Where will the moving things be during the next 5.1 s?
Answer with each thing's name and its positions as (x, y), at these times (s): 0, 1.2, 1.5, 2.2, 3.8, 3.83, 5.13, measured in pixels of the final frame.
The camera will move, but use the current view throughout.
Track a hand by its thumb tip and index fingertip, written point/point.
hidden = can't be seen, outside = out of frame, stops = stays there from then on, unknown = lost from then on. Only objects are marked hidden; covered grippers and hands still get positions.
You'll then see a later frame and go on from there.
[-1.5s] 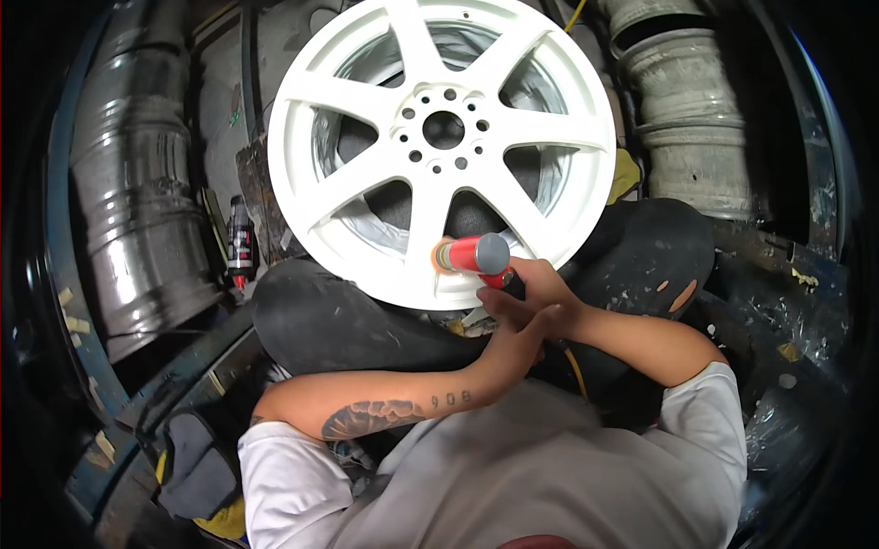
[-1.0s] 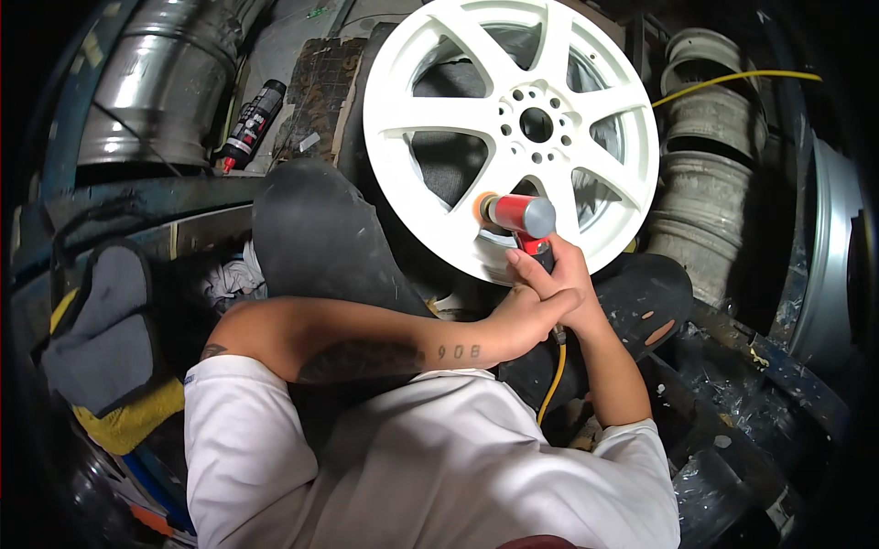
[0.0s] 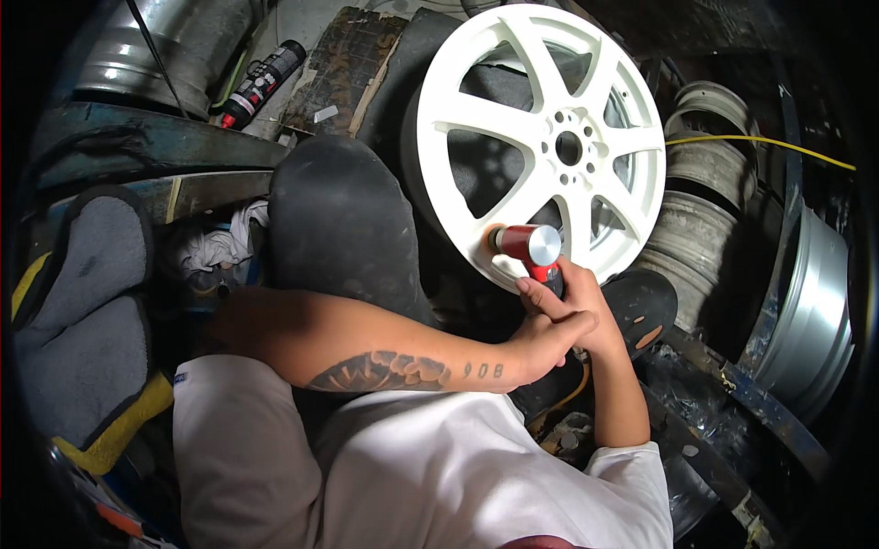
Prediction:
red mini polisher: (529, 247) (496, 273) (492, 275) (498, 268) (511, 270) (511, 271) (509, 294)
left hand: (594, 312)/(576, 334) (574, 325)/(549, 346) (577, 326)/(554, 351) (577, 324)/(557, 347) (578, 334)/(554, 355) (578, 335)/(555, 357) (577, 356)/(555, 374)
right hand: (519, 280)/(531, 268) (492, 302)/(516, 287) (491, 306)/(516, 292) (495, 301)/(522, 289) (502, 305)/(516, 283) (501, 305)/(518, 287) (507, 320)/(529, 309)

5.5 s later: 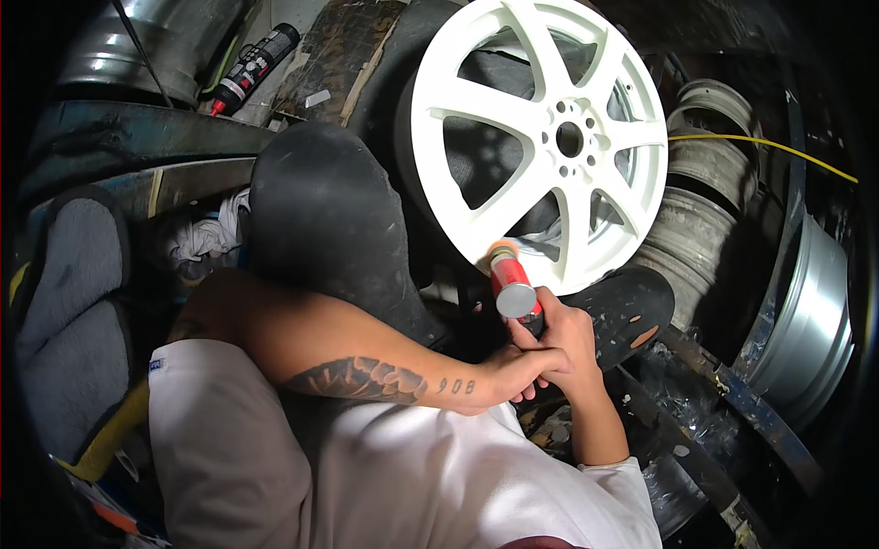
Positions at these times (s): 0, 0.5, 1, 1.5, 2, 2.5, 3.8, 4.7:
red mini polisher: (512, 290) (505, 279) (502, 269) (507, 265) (490, 265) (491, 262) (498, 275) (523, 249)
left hand: (570, 361)/(550, 378) (567, 347)/(547, 366) (568, 339)/(553, 350) (572, 339)/(560, 354) (566, 334)/(554, 350) (570, 336)/(555, 352) (583, 334)/(552, 361) (585, 332)/(548, 319)
right hand: (505, 319)/(528, 306) (493, 309)/(515, 294) (491, 302)/(516, 289) (499, 299)/(524, 286) (486, 297)/(510, 283) (488, 296)/(512, 280) (497, 302)/(518, 289) (503, 285)/(524, 268)

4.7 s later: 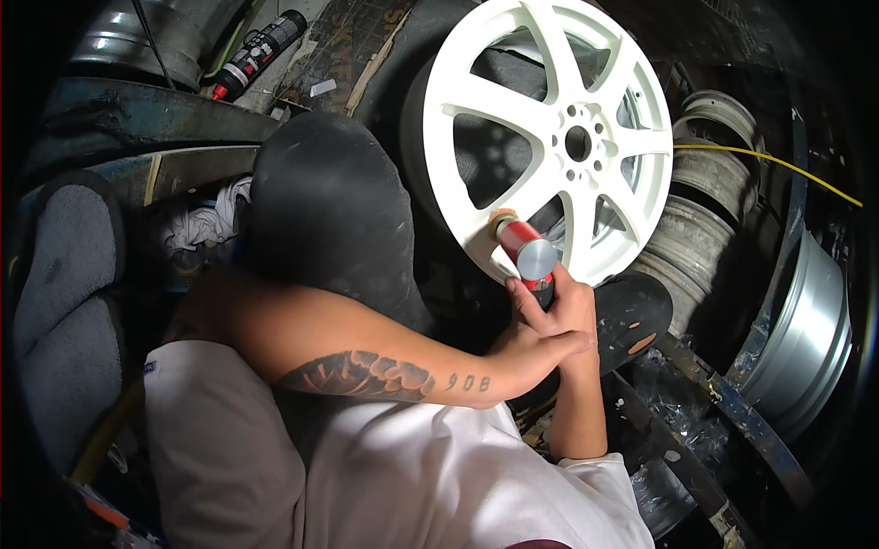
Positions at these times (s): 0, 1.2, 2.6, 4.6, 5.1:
red mini polisher: (527, 251) (505, 269) (505, 272) (507, 259) (508, 264)
left hand: (586, 337)/(548, 321) (581, 338)/(547, 352) (585, 339)/(555, 359) stops
right hand: (507, 287)/(527, 270) (495, 299)/(515, 285) (499, 303)/(519, 291) (497, 291)/(517, 277) (497, 295)/(517, 281)

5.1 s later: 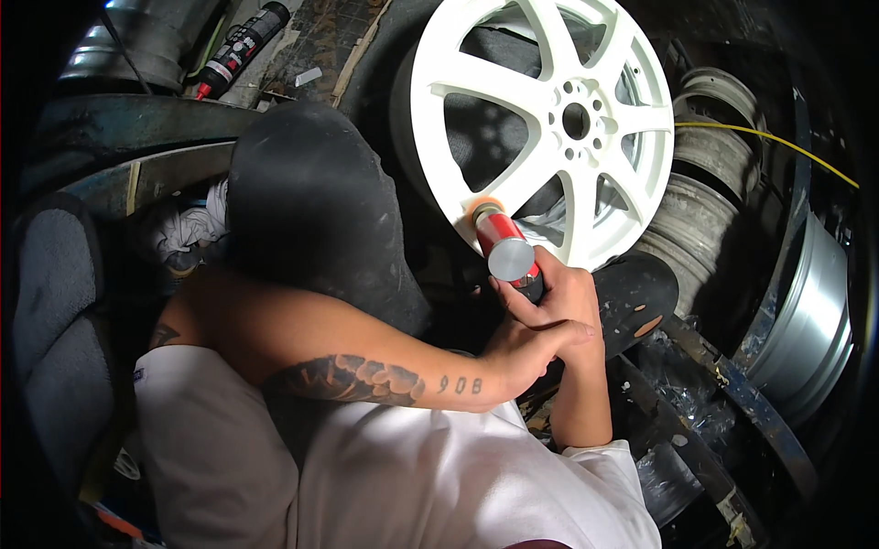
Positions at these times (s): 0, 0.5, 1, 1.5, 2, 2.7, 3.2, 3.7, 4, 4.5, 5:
red mini polisher: (507, 248) (507, 256) (493, 255) (499, 253) (501, 264) (502, 271) (511, 282) (511, 252) (505, 249) (496, 264) (503, 262)
right hand: (497, 281)/(517, 266) (498, 289)/(516, 272) (488, 288)/(507, 270) (487, 285)/(508, 268) (492, 296)/(513, 281) (496, 303)/(516, 290) (502, 309)/(520, 294) (497, 285)/(515, 273) (490, 285)/(511, 273) (491, 293)/(511, 281) (492, 294)/(512, 282)

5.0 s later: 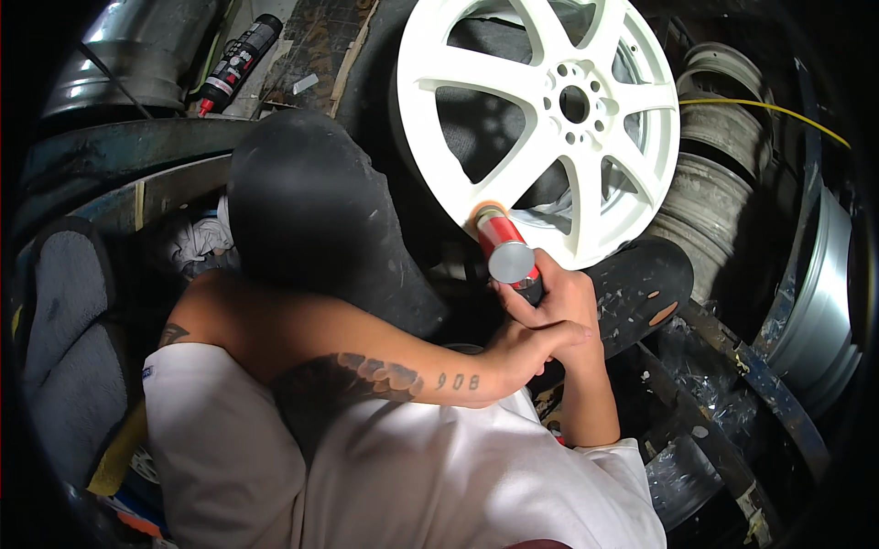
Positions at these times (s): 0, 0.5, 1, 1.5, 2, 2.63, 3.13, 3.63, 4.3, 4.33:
red mini polisher: (507, 253) (490, 239) (521, 261) (508, 268) (532, 211) (523, 216) (554, 160) (566, 174) (562, 351) (560, 352)
left hand: (587, 325)/(560, 339) (579, 317)/(559, 335) (590, 339)/(559, 353) (587, 340)/(553, 354) (596, 299)/(570, 311) (578, 306)/(554, 318) (597, 254)/(567, 268) (606, 280)/(573, 261) (500, 377)/(507, 343) (500, 375)/(506, 342)
right hand: (498, 286)/(518, 272) (487, 274)/(510, 259) (507, 293)/(528, 278) (505, 297)/(526, 282) (512, 243)/(535, 243) (510, 252)/(521, 246) (530, 199)/(539, 193) (538, 206)/(540, 192) (549, 371)/(585, 350) (544, 374)/(580, 354)

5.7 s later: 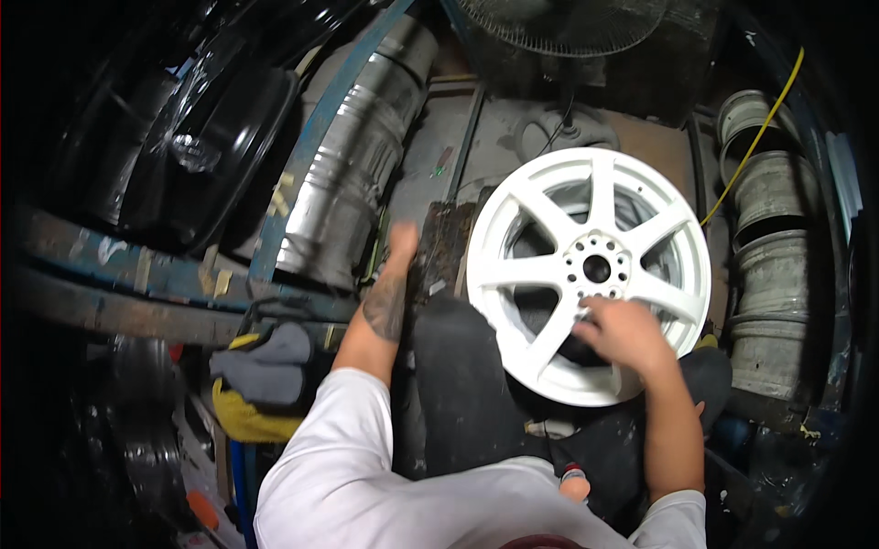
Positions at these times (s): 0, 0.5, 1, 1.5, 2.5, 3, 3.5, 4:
black polish bottle with red nozzle: hidden (403, 264) (417, 265) (406, 205) (526, 160) (534, 148) (542, 157) (555, 122)
left hand: (415, 224)/(418, 226) (412, 277)/(395, 261) (413, 276)/(396, 272) (405, 203)/(408, 211) (529, 125)/(554, 142) (553, 124)/(543, 131) (555, 124)/(559, 143) (603, 141)/(534, 124)
right hand: (578, 330)/(587, 313) (574, 347)/(587, 329) (569, 351)/(580, 336) (548, 337)/(557, 318) (595, 280)/(617, 228) (579, 325)/(577, 298) (584, 322)/(582, 298) (589, 325)/(586, 299)

